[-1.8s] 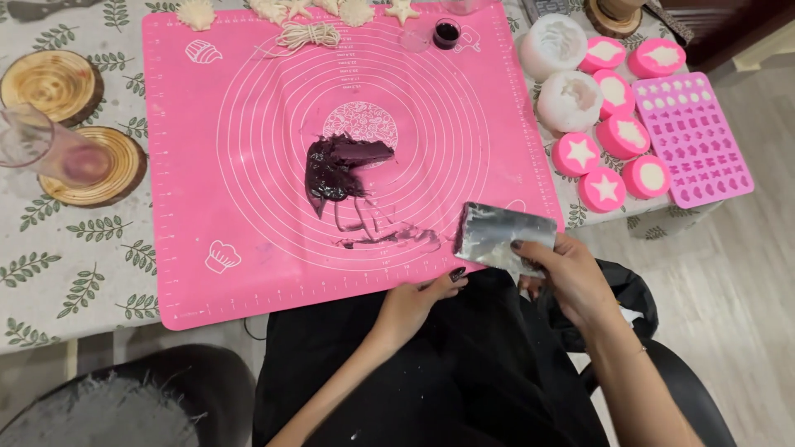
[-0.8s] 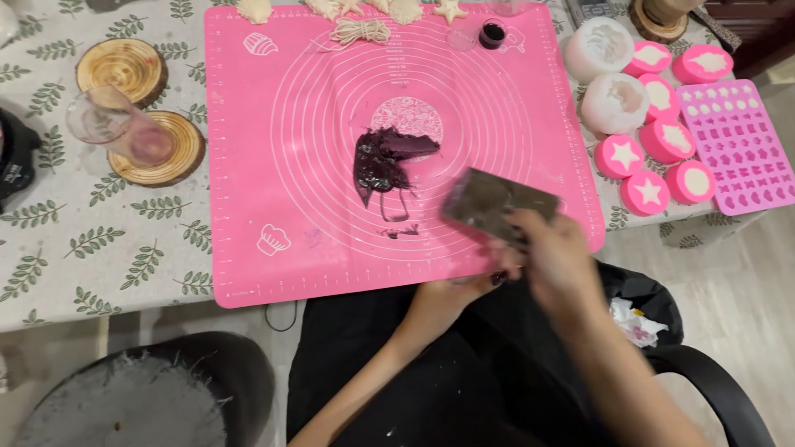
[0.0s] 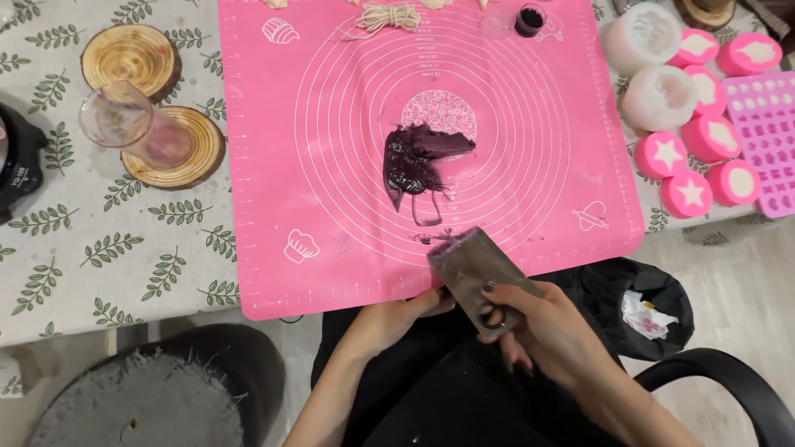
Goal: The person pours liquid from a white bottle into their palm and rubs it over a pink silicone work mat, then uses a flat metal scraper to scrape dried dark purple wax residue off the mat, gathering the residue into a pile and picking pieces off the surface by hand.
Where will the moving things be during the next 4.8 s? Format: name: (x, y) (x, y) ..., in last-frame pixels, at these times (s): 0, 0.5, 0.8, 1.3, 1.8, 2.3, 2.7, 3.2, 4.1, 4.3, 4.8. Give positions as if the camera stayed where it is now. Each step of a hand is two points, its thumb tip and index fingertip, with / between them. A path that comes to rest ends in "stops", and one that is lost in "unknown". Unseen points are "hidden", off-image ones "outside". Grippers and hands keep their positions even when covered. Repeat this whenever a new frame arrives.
flat metal scraper: (482, 281) (444, 254) (422, 224) (493, 150) (443, 174) (505, 163) (511, 146) (418, 189) (538, 131) (483, 135) (458, 83)
dark purple wax residue pile: (416, 158) (416, 158) (413, 158) (422, 144) (404, 145) (423, 149) (423, 149) (414, 139) (416, 164) stops
left hand: (435, 291)/(444, 269) (439, 292)/(442, 295) (439, 302)/(430, 286) (449, 286)/(457, 274) (417, 245)/(407, 217) (381, 215)/(346, 173) (421, 245)/(344, 176) (415, 249)/(347, 179) (423, 246)/(342, 180) (421, 247)/(342, 179) (358, 120)/(333, 57)
right hand: (493, 287)/(491, 313) (451, 259)/(439, 278) (426, 232)/(416, 248) (521, 150)/(500, 163) (458, 212)/(437, 173) (512, 179)/(501, 157) (531, 132)/(530, 146) (428, 225)/(412, 186) (557, 120)/(558, 133) (519, 119)/(514, 130) (478, 57)/(473, 65)

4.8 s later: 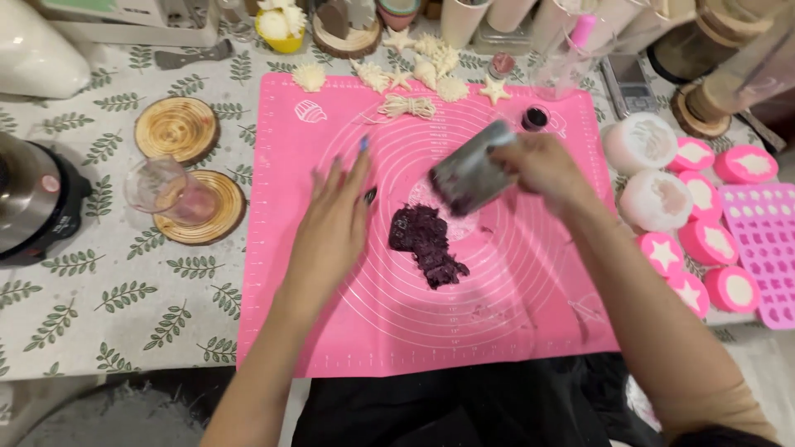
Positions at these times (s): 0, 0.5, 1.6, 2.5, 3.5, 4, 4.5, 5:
flat metal scraper: (476, 169) (424, 134) (466, 128) (428, 238) (407, 169) (434, 144) (450, 125) (415, 137)
dark purple wax residue pile: (426, 242) (426, 242) (426, 242) (438, 265) (432, 250) stops
left hand: (378, 202)/(362, 146) (355, 184)/(365, 136) (355, 185)/(360, 137) (353, 183)/(358, 134) (348, 184)/(341, 130) (347, 184)/(345, 132) (350, 186)/(353, 133) (348, 190)/(344, 132)
right hand: (497, 149)/(491, 155) (423, 128)/(423, 129) (466, 117)/(460, 117) (463, 251)/(439, 240) (408, 140)/(406, 138) (436, 138)/(435, 136) (446, 116)/(446, 121) (411, 122)/(410, 118)

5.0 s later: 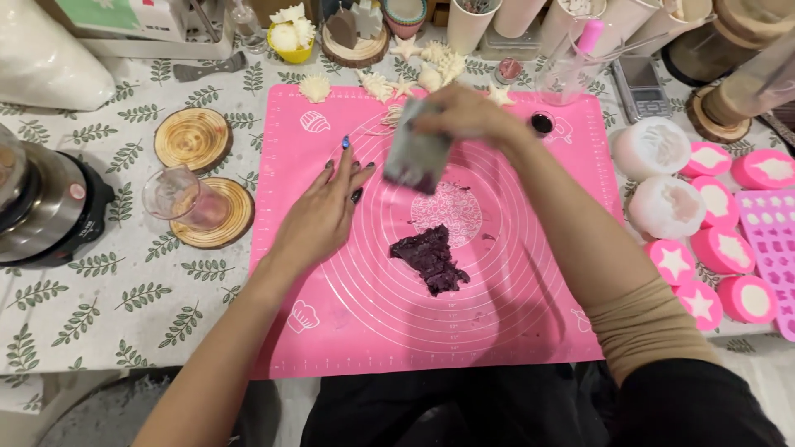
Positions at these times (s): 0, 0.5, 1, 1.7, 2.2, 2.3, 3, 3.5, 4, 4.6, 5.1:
flat metal scraper: (419, 145) (488, 166) (455, 166) (536, 154) (490, 217) (498, 204) (427, 247) (450, 294) (457, 189) (410, 188) (424, 202)
left hand: (351, 198)/(347, 142) (353, 198)/(346, 139) (356, 198)/(349, 141) (434, 177)/(448, 123) (493, 188)/(529, 158) (485, 181)/(519, 154) (427, 183)/(446, 134) (432, 182)/(449, 134) (419, 173)/(431, 133) (352, 176)/(360, 143) (350, 177)/(358, 143)
right hand: (414, 131)/(413, 126) (498, 141)/(505, 147) (469, 140)/(469, 143) (540, 137)/(536, 136) (522, 194)/(518, 193) (513, 184)/(510, 185) (442, 257)/(432, 237) (474, 330)/(445, 306) (487, 165)/(482, 171) (405, 156)/(403, 160) (423, 167)/(415, 166)

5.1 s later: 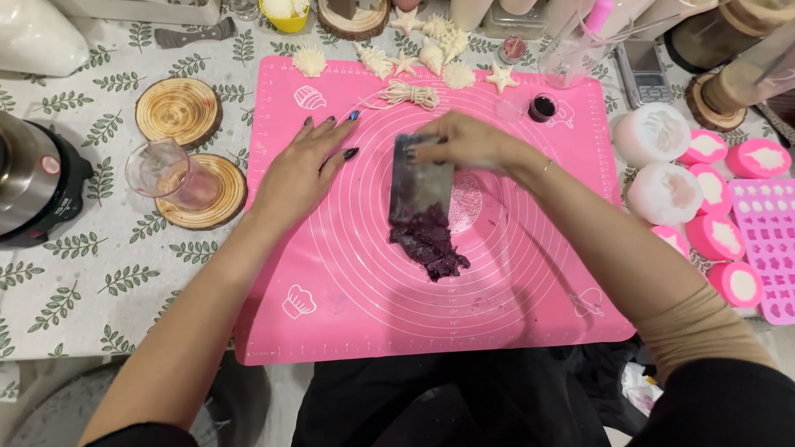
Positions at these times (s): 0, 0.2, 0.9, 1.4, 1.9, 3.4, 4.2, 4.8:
flat metal scraper: (421, 184) (462, 144) (493, 134) (509, 197) (504, 205) (484, 209) (501, 261) (504, 184)
left hand: (345, 155)/(354, 119) (346, 155)/(356, 119) (363, 149)/(370, 107) (483, 156)/(513, 134) (487, 162)/(525, 141) (483, 155)/(520, 137) (350, 224)/(311, 175) (347, 221)/(334, 167)
right hand: (421, 147)/(413, 146) (458, 134)/(449, 137) (499, 118)/(493, 125) (535, 173)/(527, 176) (545, 178)/(537, 183) (521, 188)/(509, 190) (533, 261)/(524, 269) (534, 160)/(531, 174)

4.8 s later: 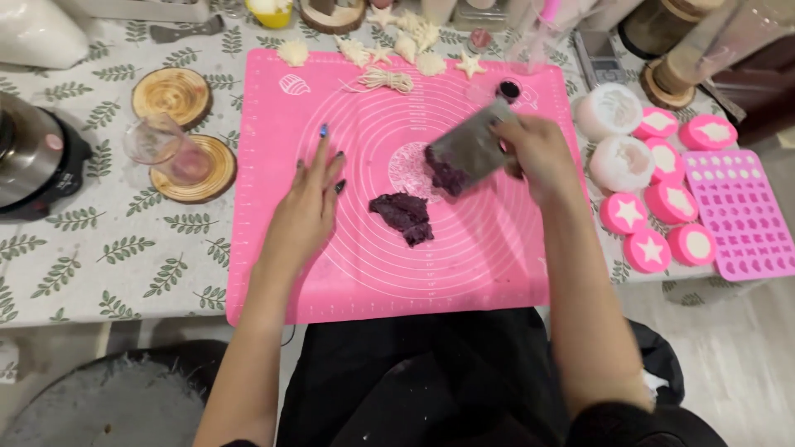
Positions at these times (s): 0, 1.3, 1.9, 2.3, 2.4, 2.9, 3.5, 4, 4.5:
flat metal scraper: (472, 148) (391, 136) (408, 85) (424, 71) (419, 83) (384, 135) (456, 92) (489, 63) (435, 91)
left hand: (331, 183)/(317, 132) (332, 149)/(309, 93) (341, 125)/(331, 80) (340, 123)/(330, 77) stops
right hand: (497, 124)/(495, 137) (385, 100)/(384, 105) (403, 79)/(399, 84) (419, 60)/(414, 67) (417, 66)/(413, 71) (382, 94)/(387, 102) (465, 77)/(461, 85) (490, 58)/(480, 62) (442, 65)/(441, 76)

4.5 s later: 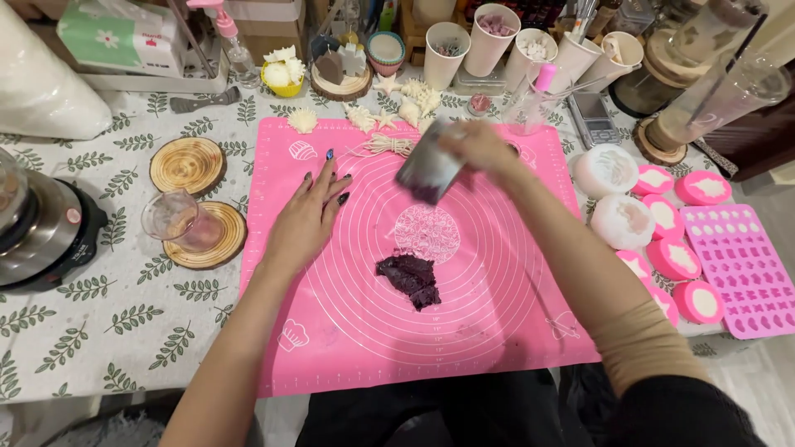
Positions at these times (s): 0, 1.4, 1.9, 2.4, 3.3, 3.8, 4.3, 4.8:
flat metal scraper: (434, 161) (431, 220) (465, 199) (373, 212) (408, 162) (392, 181) (403, 174) (452, 163)
left hand: (339, 195)/(330, 153) (310, 267)/(310, 224) (341, 271)/(337, 228) (314, 272)/(296, 222) (310, 273)/(290, 225) (339, 205)/(328, 157) (298, 159)/(271, 121) (335, 164)/(304, 122)
right hand: (440, 138)/(439, 147) (444, 189)/(440, 194) (470, 181)/(465, 188) (370, 178)/(367, 175) (391, 154)/(389, 159) (393, 152)/(394, 158) (402, 153)/(401, 158) (447, 145)/(446, 147)

